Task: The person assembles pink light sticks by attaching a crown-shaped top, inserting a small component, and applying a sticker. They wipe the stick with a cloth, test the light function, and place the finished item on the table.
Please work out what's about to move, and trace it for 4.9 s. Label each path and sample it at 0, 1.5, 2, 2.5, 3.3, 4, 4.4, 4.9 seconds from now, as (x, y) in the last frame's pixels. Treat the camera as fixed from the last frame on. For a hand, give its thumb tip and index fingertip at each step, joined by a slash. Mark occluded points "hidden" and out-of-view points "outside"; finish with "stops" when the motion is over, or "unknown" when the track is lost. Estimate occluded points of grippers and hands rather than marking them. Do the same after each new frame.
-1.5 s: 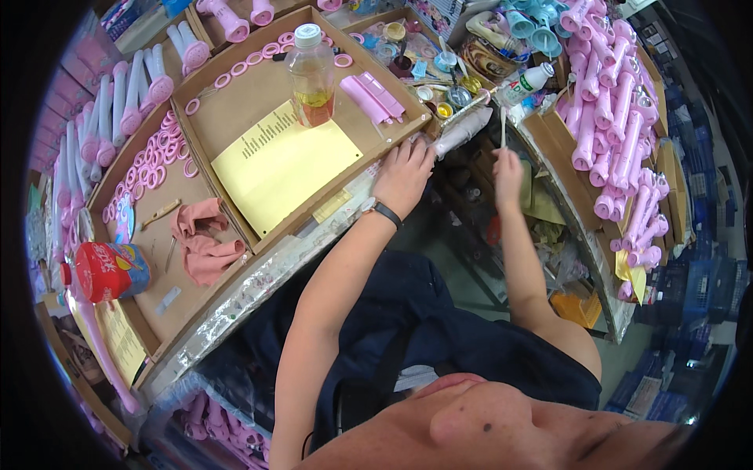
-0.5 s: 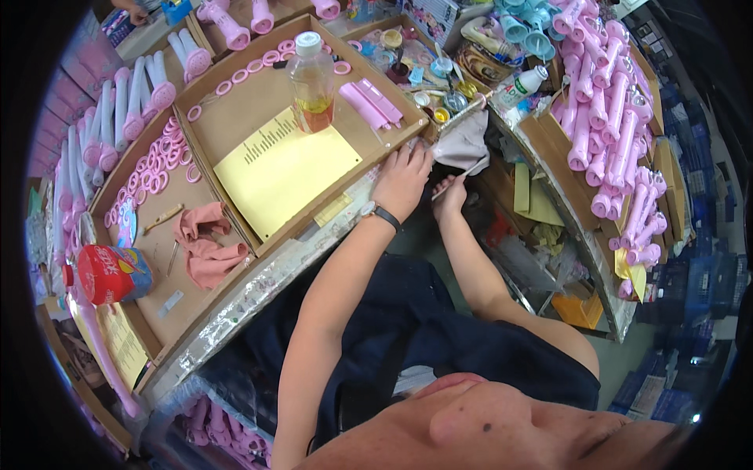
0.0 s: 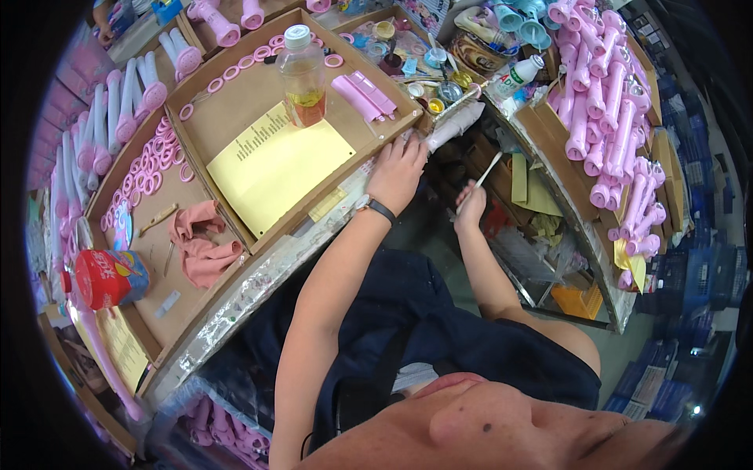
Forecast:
thin pale-handled paintbrush: (481, 180) (496, 137) (486, 134) (488, 126) (500, 131) (502, 146) outside hidden
left hand: (416, 168)/(421, 142) (419, 172)/(422, 142) (419, 172)/(422, 142) (419, 171)/(421, 143) (421, 170)/(422, 142) (427, 164)/(420, 140) (398, 242)/(392, 233) (299, 360)/(298, 357)
right hand: (477, 183)/(469, 181) (502, 154)/(504, 143) (500, 144)/(498, 137) (502, 138)/(501, 132) (505, 147)/(508, 139) (511, 167)/(504, 163) outside outside

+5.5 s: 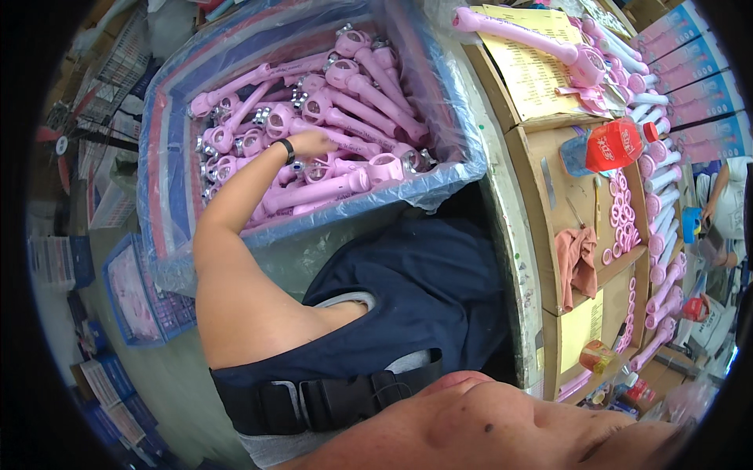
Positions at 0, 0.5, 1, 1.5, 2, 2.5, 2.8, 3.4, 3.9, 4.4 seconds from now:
pink light stick with silver crown: (335, 186) (328, 175) (337, 74) (448, 129) (466, 141) (471, 154) (475, 156) (478, 160) (481, 166) (482, 166)
plastic bottle with red and blue label: (608, 148) (608, 148) (607, 143) (643, 223) (641, 255) (638, 238) (634, 247) (642, 267) (646, 197) (613, 156)
left hand: (336, 153)/(327, 157) (277, 203)/(284, 186) (321, 191)/(321, 169) (384, 231)/(388, 209) (390, 241)/(394, 217) (393, 248)/(396, 225) (398, 247)/(400, 226) (406, 245)/(408, 225) (402, 247)/(404, 227) (407, 249)/(411, 229)
right hand: (587, 457)/(584, 461) (605, 376)/(612, 369) (592, 134)/(633, 148) (627, 229)/(664, 208) (631, 267)/(642, 239) (622, 246)/(626, 220) (614, 259)/(619, 233) (628, 276)/(639, 252) (616, 194)/(660, 195) (593, 218)/(605, 208)

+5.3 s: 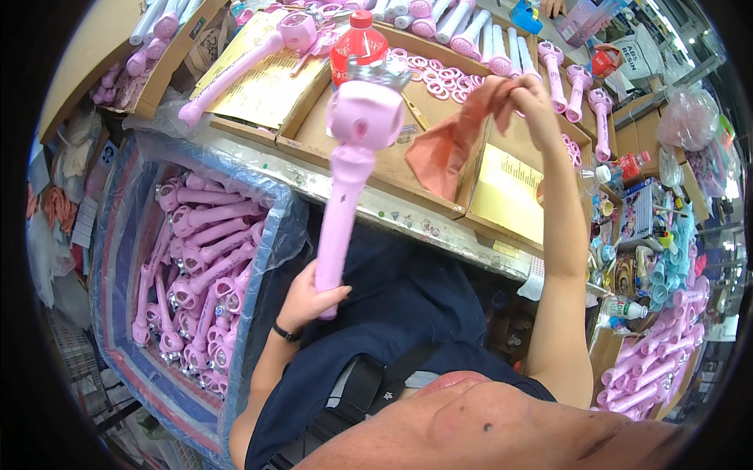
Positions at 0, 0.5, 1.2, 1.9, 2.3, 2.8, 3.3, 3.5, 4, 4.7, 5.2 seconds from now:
pink light stick with silver crown: (349, 174) (417, 190) (429, 168) (418, 179) (425, 194) (421, 150) (336, 217) (399, 245) (350, 224) (348, 223) (331, 214)
salmon-colored wiping cloth: (459, 136) (460, 175) (394, 176) (413, 179) (386, 233) (365, 249) (410, 291) (406, 299) (423, 293) (420, 292) (444, 270)
left hand: (348, 289)/(340, 267) (419, 262)/(414, 248) (420, 260)/(405, 227) (408, 280)/(401, 255) (389, 296)/(403, 280) (340, 227)/(375, 216) (311, 195)/(332, 173) (388, 238)/(401, 211) (312, 191)/(341, 179) (290, 181)/(310, 175) (279, 219)/(318, 190)
right hand: (511, 91)/(506, 92) (451, 118)/(459, 108) (417, 158)/(411, 157) (441, 147)/(430, 122) (418, 216)/(402, 178) (375, 242)/(380, 215) (402, 295)/(397, 265) (404, 287)/(389, 276) (410, 298)/(397, 268) (425, 289)/(436, 256) (450, 263)/(435, 261)

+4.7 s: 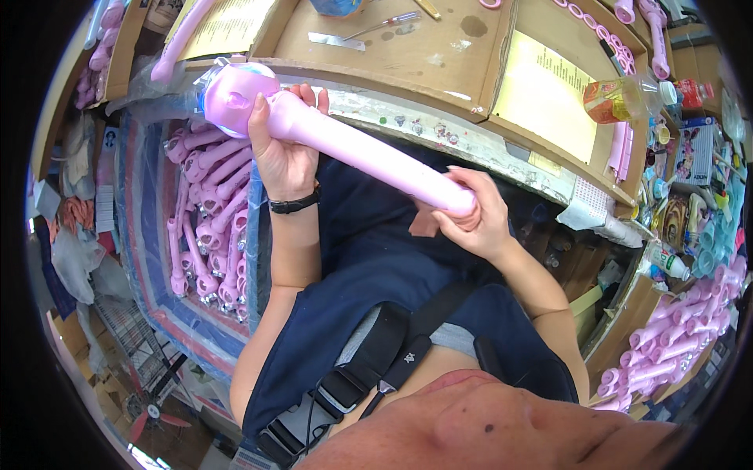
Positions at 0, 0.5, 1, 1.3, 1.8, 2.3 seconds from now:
pink light stick with silver crown: (335, 140) (304, 134) (325, 132) (323, 138) (354, 159) (384, 170)
salmon-colored wiping cloth: (433, 217) (464, 189) (446, 221) (451, 189) (476, 162) (476, 101)
left hand: (260, 106)/(286, 91) (228, 162)/(272, 112) (253, 134)/(305, 90) (244, 132)/(302, 80) (368, 161)/(356, 109) (413, 171)/(367, 95)
right hand: (441, 211)/(453, 171) (472, 180)/(455, 176) (479, 191)/(460, 172) (433, 196)/(407, 224) (500, 152)/(473, 118) (429, 92)/(451, 45)

